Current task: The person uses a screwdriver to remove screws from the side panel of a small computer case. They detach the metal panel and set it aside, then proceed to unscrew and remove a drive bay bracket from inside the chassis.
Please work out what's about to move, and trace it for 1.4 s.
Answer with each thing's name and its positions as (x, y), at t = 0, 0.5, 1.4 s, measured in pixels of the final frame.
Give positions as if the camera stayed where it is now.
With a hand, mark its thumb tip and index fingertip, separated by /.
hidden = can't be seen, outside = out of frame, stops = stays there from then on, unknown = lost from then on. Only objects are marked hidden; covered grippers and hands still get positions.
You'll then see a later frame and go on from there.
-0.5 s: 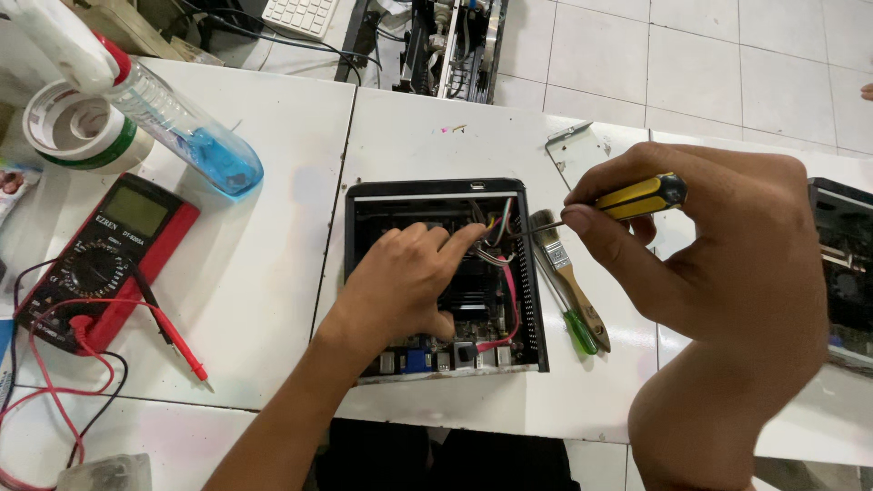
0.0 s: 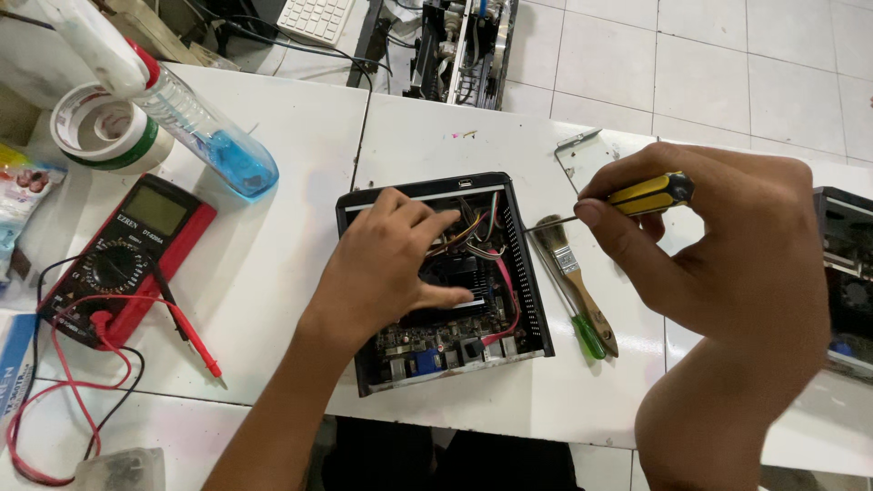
yellow and black screwdriver: (617, 203) (603, 201) (598, 207)
left hand: (468, 300)/(452, 213) (440, 222)/(450, 181) (360, 216)/(380, 186)

